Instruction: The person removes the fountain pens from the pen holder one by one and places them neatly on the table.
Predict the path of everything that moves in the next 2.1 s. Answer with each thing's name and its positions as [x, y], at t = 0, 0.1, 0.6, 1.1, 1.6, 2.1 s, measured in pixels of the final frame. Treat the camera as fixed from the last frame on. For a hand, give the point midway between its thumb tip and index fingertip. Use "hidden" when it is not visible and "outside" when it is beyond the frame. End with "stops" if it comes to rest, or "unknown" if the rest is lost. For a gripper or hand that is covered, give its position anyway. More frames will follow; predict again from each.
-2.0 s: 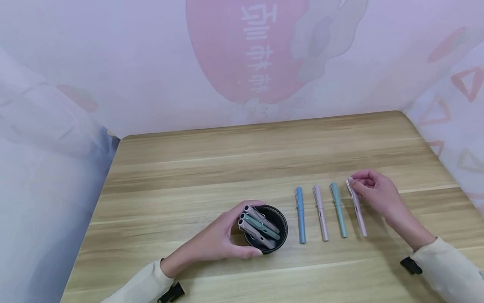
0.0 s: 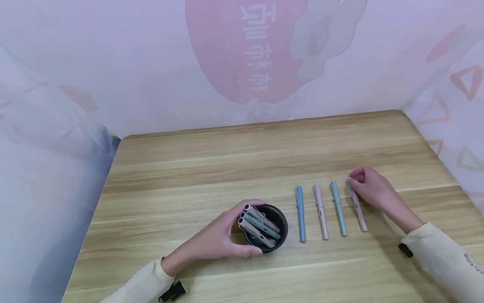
right hand: [339, 178] [341, 177] [345, 174] [334, 174] [319, 173] [305, 175]

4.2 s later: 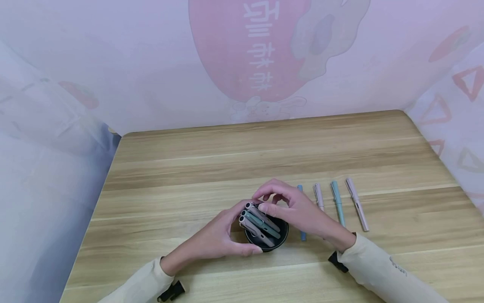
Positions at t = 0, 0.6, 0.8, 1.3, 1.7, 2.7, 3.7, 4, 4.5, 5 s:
pale pink fountain pen: [264, 217] [264, 218] [265, 218] [268, 216] [267, 215] [270, 215] [271, 212] [272, 210] [273, 202] [284, 200]
right hand: [248, 201] [247, 209] [247, 211] [252, 206] [253, 204] [258, 200] [262, 194] [263, 193] [270, 189] [279, 181]

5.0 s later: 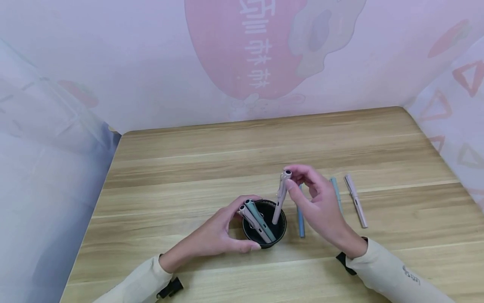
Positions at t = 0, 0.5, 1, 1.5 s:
pale pink fountain pen: [281, 197] [285, 195] [289, 191] [298, 191]
right hand: [276, 178] [280, 172] [288, 167] [296, 164]

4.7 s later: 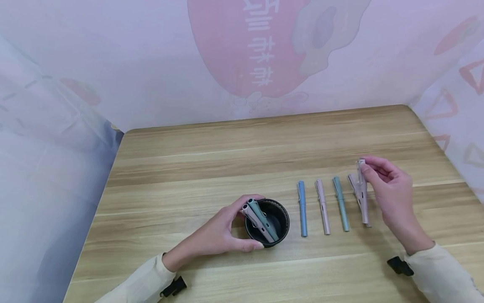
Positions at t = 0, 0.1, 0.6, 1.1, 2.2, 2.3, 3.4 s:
pale pink fountain pen: [363, 191] [366, 191] [370, 192] [373, 192] [374, 197] [375, 197] [379, 197]
right hand: [350, 162] [351, 162] [356, 164] [356, 165] [357, 172] [358, 172] [365, 168]

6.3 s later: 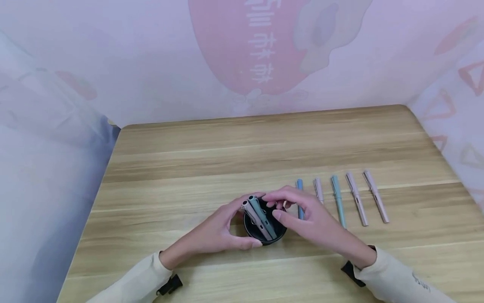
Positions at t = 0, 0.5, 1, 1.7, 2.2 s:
teal green fountain pen: [262, 217] [262, 217] [264, 215] [267, 211] [273, 209]

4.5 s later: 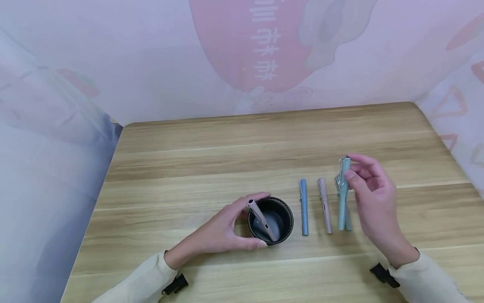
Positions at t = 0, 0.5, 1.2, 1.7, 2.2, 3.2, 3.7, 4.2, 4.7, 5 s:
teal green fountain pen: hidden [362, 191] [380, 190] [390, 191] [398, 192] [402, 194] stops

